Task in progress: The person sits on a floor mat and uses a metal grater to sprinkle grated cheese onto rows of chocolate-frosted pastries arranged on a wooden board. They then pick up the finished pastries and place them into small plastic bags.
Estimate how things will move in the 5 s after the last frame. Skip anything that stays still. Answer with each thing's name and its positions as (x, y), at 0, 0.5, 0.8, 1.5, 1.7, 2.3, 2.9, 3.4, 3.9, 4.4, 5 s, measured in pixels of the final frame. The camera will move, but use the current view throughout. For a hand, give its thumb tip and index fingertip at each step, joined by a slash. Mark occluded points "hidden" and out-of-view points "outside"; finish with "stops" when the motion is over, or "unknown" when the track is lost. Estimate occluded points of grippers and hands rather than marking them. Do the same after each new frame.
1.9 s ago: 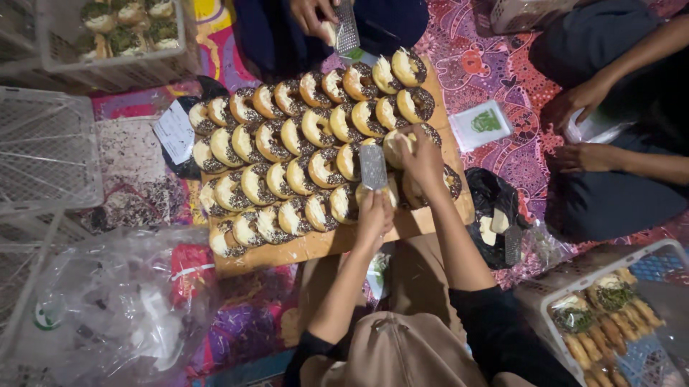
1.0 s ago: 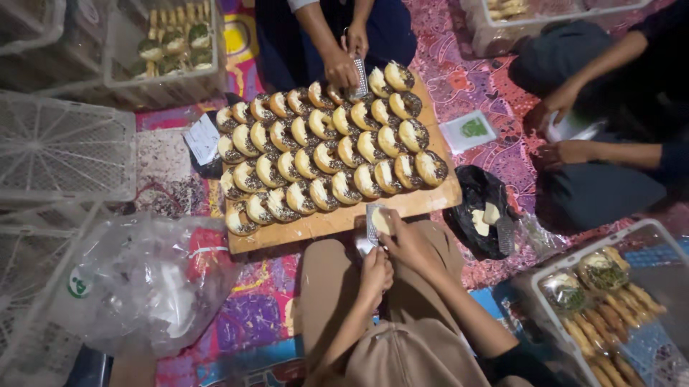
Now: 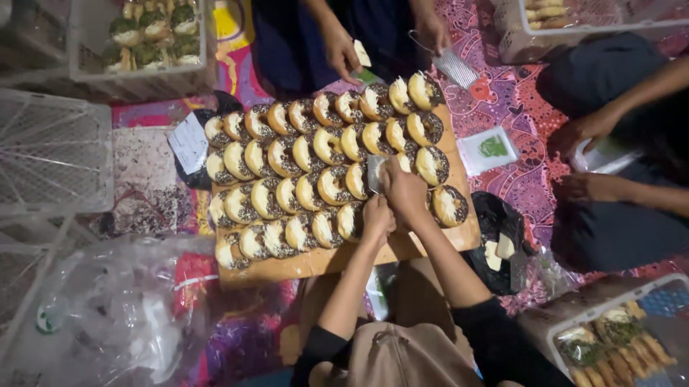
flat metal hand grater: (376, 173) (378, 190) (349, 175) (342, 185) (337, 175) (317, 177) (292, 182) (297, 204) (276, 191) (263, 201) (271, 183)
pale piece of cheese: (385, 167) (377, 162) (365, 165) (358, 160) hidden hidden hidden hidden hidden (291, 153) (273, 177)
left hand: (383, 195)/(388, 200) (386, 213)/(389, 225) (357, 202)/(364, 209) (354, 210)/(359, 216) (345, 195)/(353, 201) (328, 205)/(333, 209) (305, 210)/(314, 212) (306, 226)/(315, 231) (292, 215)/(298, 216) (278, 223)/(286, 232) (285, 201)/(292, 208)
right hand: (384, 173)/(389, 162) (383, 158)/(388, 152) (370, 167)/(374, 161) (356, 165)/(364, 154) (340, 171)/(349, 165) (322, 174)/(328, 168) (300, 169)/(311, 161) (300, 159)/(311, 152) (275, 166)/(290, 155) (297, 159)/(301, 153) (278, 193)/(268, 172)

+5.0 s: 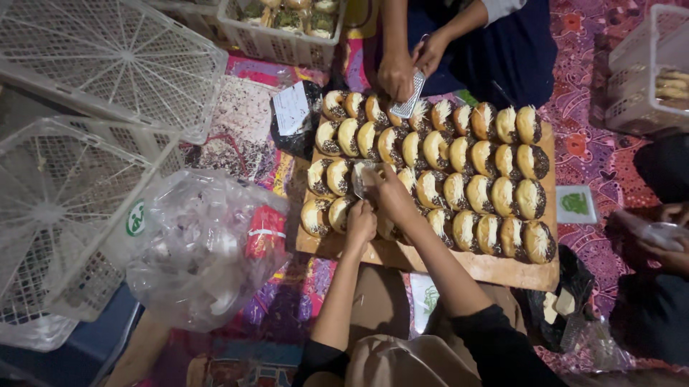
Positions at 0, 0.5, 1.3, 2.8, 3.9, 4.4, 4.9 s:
flat metal hand grater: (361, 180) (358, 182) (339, 176) (317, 185) (275, 245) (261, 270) (309, 229)
pale piece of cheese: (371, 175) (363, 177) hidden hidden (434, 242) (460, 273) (500, 254)
left hand: (367, 201)/(373, 209) (366, 205)/(372, 209) (344, 200)/(352, 201) (326, 203)/(328, 213) (280, 262)/(281, 268) (268, 289)/(269, 301) (319, 259)/(327, 271)
right hand: (371, 191)/(369, 169) (378, 199)/(365, 175) (347, 194)/(341, 175) (323, 182)/(320, 174) (452, 245)/(441, 233) (480, 258)/(456, 243) (498, 262)/(484, 244)

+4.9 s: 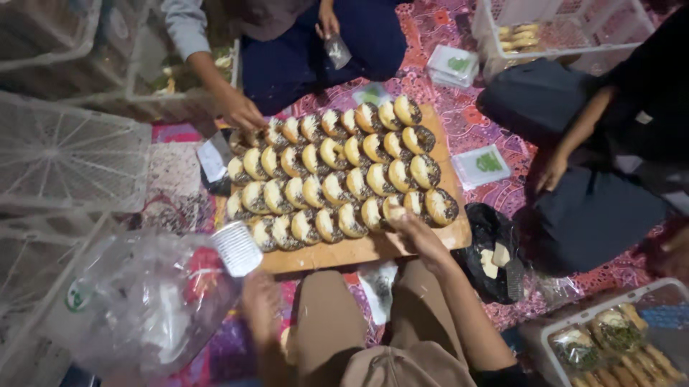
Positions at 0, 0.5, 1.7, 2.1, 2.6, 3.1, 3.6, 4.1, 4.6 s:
flat metal hand grater: (237, 248) (423, 146) (414, 148) (416, 149) (419, 161) (418, 147) (415, 148) (413, 144) (416, 149)
pale piece of cheese: (396, 213) (428, 131) hidden hidden hidden (425, 136) (419, 135) (421, 139) hidden
left hand: (256, 272)/(264, 281) (427, 170)/(432, 174) (422, 167)/(422, 173) (422, 170)/(427, 177) (425, 181)/(432, 184) (427, 168)/(429, 174) (423, 168)/(429, 175) (421, 164)/(426, 172) (425, 169)/(429, 174)
right hand: (396, 220)/(382, 209) (432, 137)/(437, 127) (426, 139)/(426, 129) (424, 149)/(424, 137) (419, 137)/(419, 128) (427, 135)/(430, 128) stops

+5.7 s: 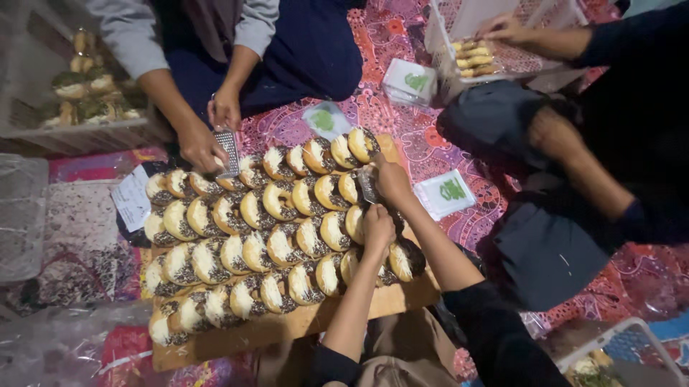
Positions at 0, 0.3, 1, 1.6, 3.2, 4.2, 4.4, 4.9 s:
flat metal hand grater: (368, 185) (368, 186) (288, 243) (166, 331) (142, 365) (351, 195) (350, 196) (352, 222)
pale piece of cheese: hidden hidden (338, 276) (259, 364) (335, 340) hidden hidden (360, 179)
left hand: (383, 207)/(386, 211) (385, 211)/(386, 212) outside (248, 359)/(218, 359) outside (363, 217)/(368, 220) (361, 220)/(367, 225) (360, 249)/(367, 255)
right hand: (376, 173)/(380, 164) (375, 172)/(377, 162) (350, 272)/(345, 276) (275, 350)/(257, 350) (348, 353)/(331, 334) (363, 199)/(357, 189) (360, 197)/(355, 187) (362, 182)/(362, 175)

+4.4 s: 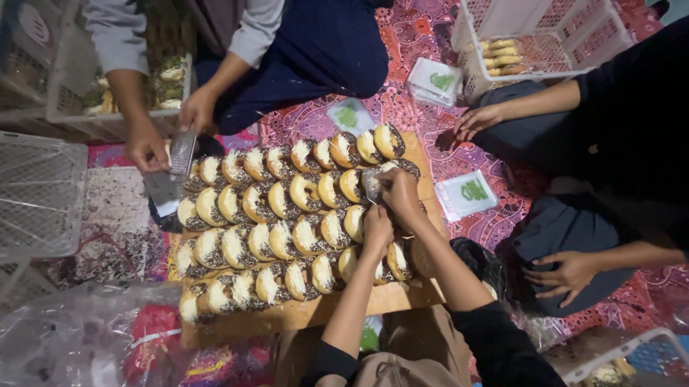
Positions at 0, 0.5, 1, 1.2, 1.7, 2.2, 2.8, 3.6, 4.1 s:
flat metal hand grater: (372, 185) (374, 210) (350, 189) (351, 188) (349, 201) (333, 188) (309, 207) (335, 195) (307, 201)
pale piece of cheese: hidden (383, 169) (374, 169) (370, 168) (360, 168) (354, 168) (346, 169) (327, 175) (316, 179)
left hand: (383, 209)/(388, 214) (381, 236)/(387, 242) (359, 210)/(364, 215) (359, 211)/(365, 214) (357, 223)/(363, 226) (343, 212)/(349, 215) (318, 230)/(324, 237) (342, 216)/(350, 222) (316, 226)/(322, 232)
right hand: (382, 186)/(378, 176) (385, 171)/(385, 165) (358, 184)/(356, 174) (357, 190)/(355, 182) (359, 169)/(361, 161) (341, 190)/(339, 185) (349, 170)/(348, 161) (335, 189)/(334, 182) (322, 181)/(322, 172)

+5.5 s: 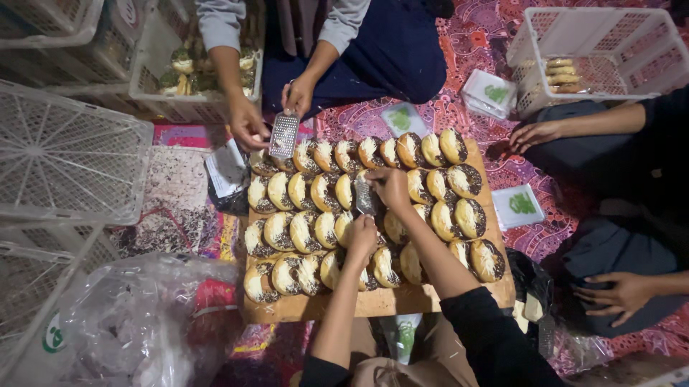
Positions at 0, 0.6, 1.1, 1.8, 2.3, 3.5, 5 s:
flat metal hand grater: (365, 196) (366, 189) (363, 189) (363, 188) (364, 238) (310, 348) (518, 312)
left hand: (371, 218)/(377, 224) (370, 211)/(374, 219) (369, 209)/(374, 219) (369, 211)/(373, 221) (360, 276)/(362, 289) outside outside
right hand: (374, 182)/(368, 175) (374, 187)/(366, 182) (376, 182)/(367, 178) (376, 186)/(366, 182) (369, 265)/(361, 241) outside (486, 298)/(494, 296)

